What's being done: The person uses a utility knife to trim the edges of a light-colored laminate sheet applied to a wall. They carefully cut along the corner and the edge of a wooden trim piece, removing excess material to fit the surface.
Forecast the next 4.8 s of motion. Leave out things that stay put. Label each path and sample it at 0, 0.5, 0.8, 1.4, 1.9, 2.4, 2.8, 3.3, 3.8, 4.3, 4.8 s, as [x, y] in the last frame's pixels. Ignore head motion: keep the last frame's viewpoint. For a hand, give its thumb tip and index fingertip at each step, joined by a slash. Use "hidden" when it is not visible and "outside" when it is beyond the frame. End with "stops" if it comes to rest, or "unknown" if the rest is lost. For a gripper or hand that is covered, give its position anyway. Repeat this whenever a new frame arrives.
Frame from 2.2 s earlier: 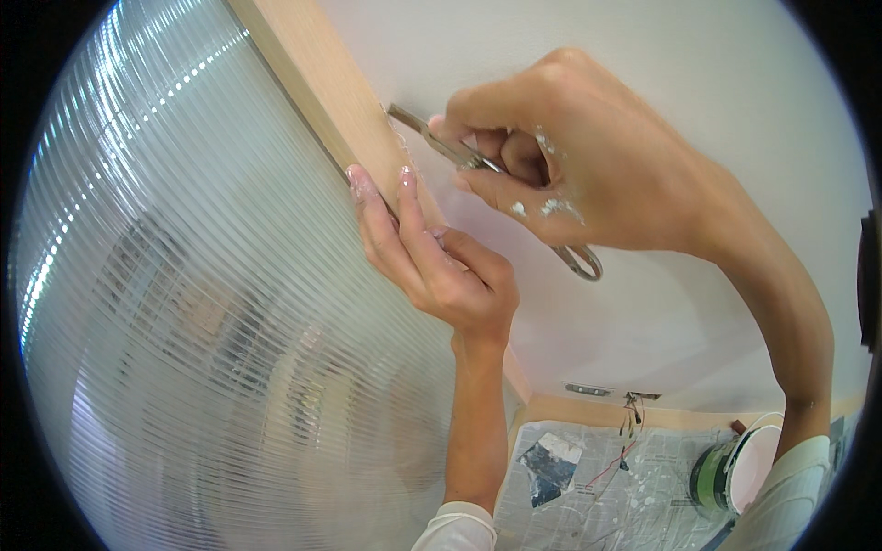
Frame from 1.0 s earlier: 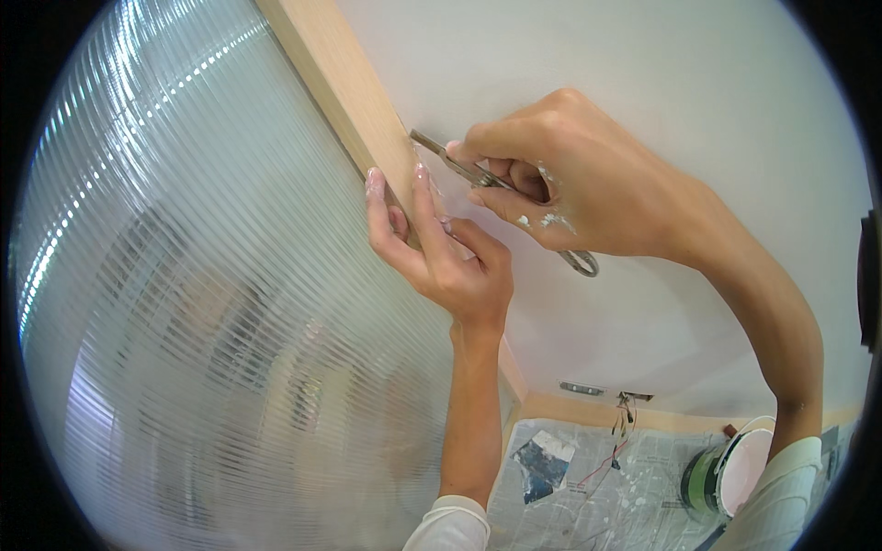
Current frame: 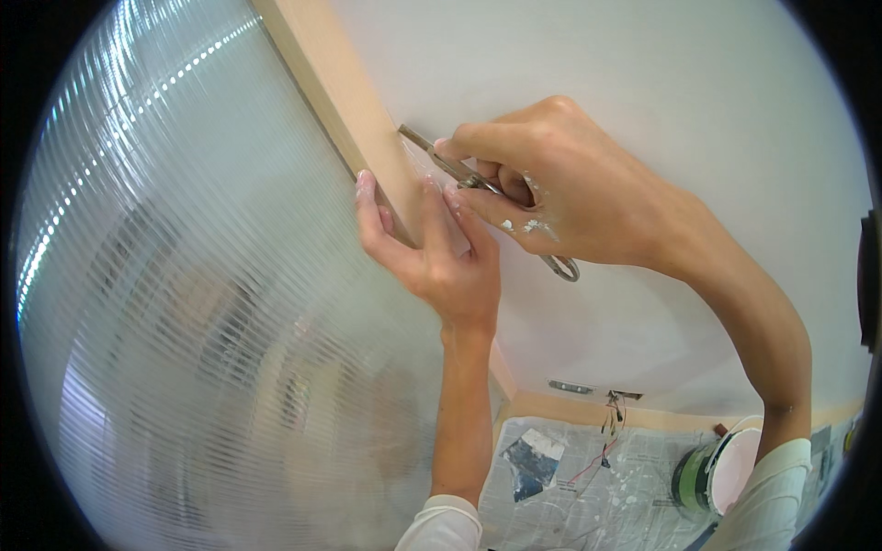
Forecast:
metal utility knife: [477, 183] [480, 198] [492, 206] [496, 180] [500, 188] [506, 195] [511, 199] [512, 216] [588, 272] [630, 284] [549, 263]
left hand: [447, 202]/[439, 175] [444, 201]/[440, 188] [438, 215]/[444, 189] [452, 199]/[448, 178] [451, 194]/[449, 181] [446, 198]/[452, 182] [442, 199]/[450, 183] [431, 204]/[440, 187] [434, 196]/[429, 182] [425, 208]/[428, 204] [471, 296]/[467, 292]
right hand: [480, 204]/[459, 169] [484, 216]/[455, 179] [501, 222]/[475, 192] [503, 198]/[475, 159] [505, 205]/[478, 169] [510, 208]/[484, 173] [517, 213]/[489, 179] [524, 231]/[494, 204] [591, 289]/[563, 248] [629, 300]/[610, 251] [552, 286]/[530, 230]

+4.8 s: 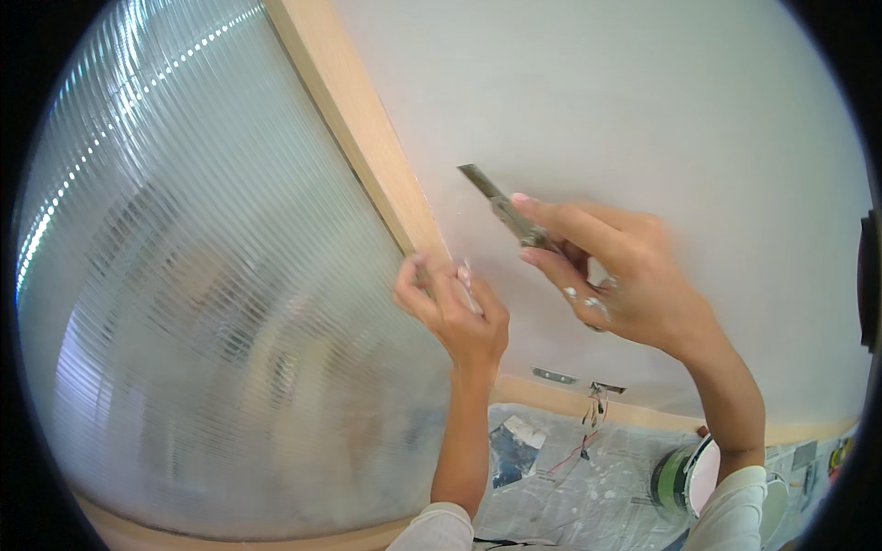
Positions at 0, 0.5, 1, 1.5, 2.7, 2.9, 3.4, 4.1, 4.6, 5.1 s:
metal utility knife: [529, 236] [480, 205] [470, 215] [466, 215] [468, 235] [472, 238] [475, 250] [480, 263] [479, 271] [484, 283]
left hand: [461, 271]/[457, 267] [479, 311]/[466, 294] [494, 331]/[489, 330] stops
right hand: [532, 258]/[512, 203] [488, 224]/[463, 179] [477, 229]/[446, 185] [475, 229]/[444, 187] [475, 245]/[452, 215] [480, 251]/[455, 220] [485, 258]/[461, 230] [491, 272]/[471, 246] [489, 283]/[468, 253] [497, 294]/[476, 265]

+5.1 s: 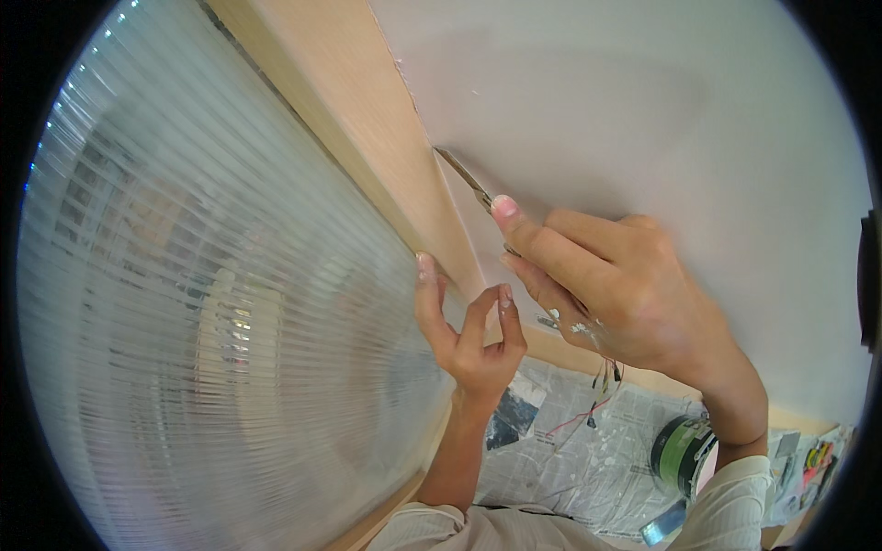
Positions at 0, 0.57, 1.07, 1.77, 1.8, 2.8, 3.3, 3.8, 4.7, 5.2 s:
metal utility knife: [507, 241] [559, 228] [505, 154] [509, 143] [506, 140] [570, 231] [682, 298] [695, 318] [707, 348] [644, 302]
left hand: [503, 289]/[496, 289] [503, 296]/[499, 288] [504, 300]/[500, 291] [504, 307]/[501, 296] [505, 307]/[502, 297] [492, 300]/[469, 276] [452, 191]/[407, 135] [433, 178]/[414, 166] [436, 190]/[423, 192] [410, 162]/[403, 138]
right hand: [526, 258]/[495, 210] [564, 252]/[534, 165] [513, 187]/[456, 80] [528, 179]/[467, 55] [527, 176]/[463, 51] [573, 256]/[557, 169] [667, 315]/[703, 259] [677, 326]/[720, 274] [685, 361]/[730, 317] [628, 322]/[654, 252]

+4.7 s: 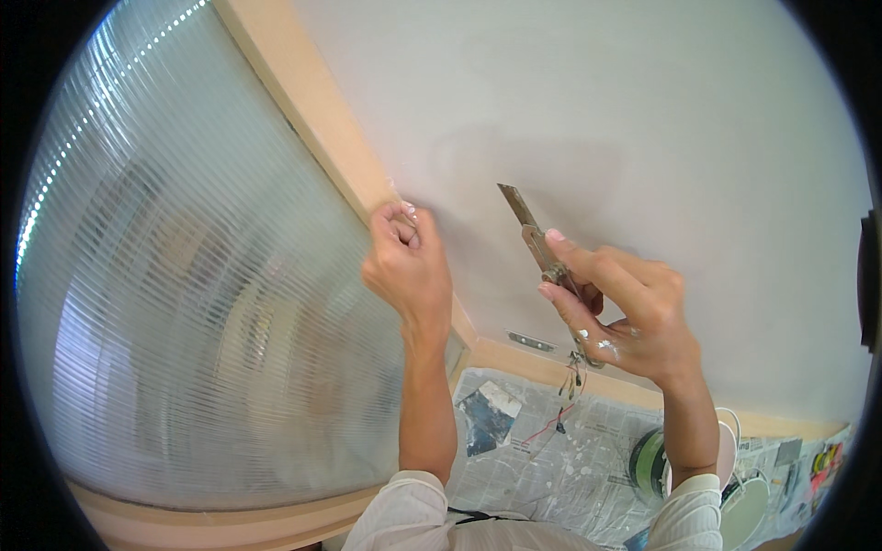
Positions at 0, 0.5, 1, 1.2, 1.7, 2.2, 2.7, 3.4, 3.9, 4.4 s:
metal utility knife: [550, 267] [506, 248] [485, 245] [457, 227] [449, 224] [452, 228] [457, 234] [459, 250] [465, 266] [470, 291]
left hand: [409, 209]/[403, 211] [395, 193]/[392, 180] [394, 224]/[393, 213] [449, 302]/[447, 305] [484, 404]/[480, 409] [486, 404]/[482, 406] [489, 404]/[485, 406] [486, 405]/[483, 407] [487, 404]/[484, 407] [484, 401]/[482, 398]
right hand: [550, 287]/[542, 235] [507, 267]/[496, 214] [487, 263]/[476, 216] [461, 243]/[444, 199] [459, 239]/[432, 203] [464, 240]/[437, 207] [470, 246]/[443, 212] [470, 262]/[447, 232] [477, 280]/[452, 247] [484, 304]/[465, 275]

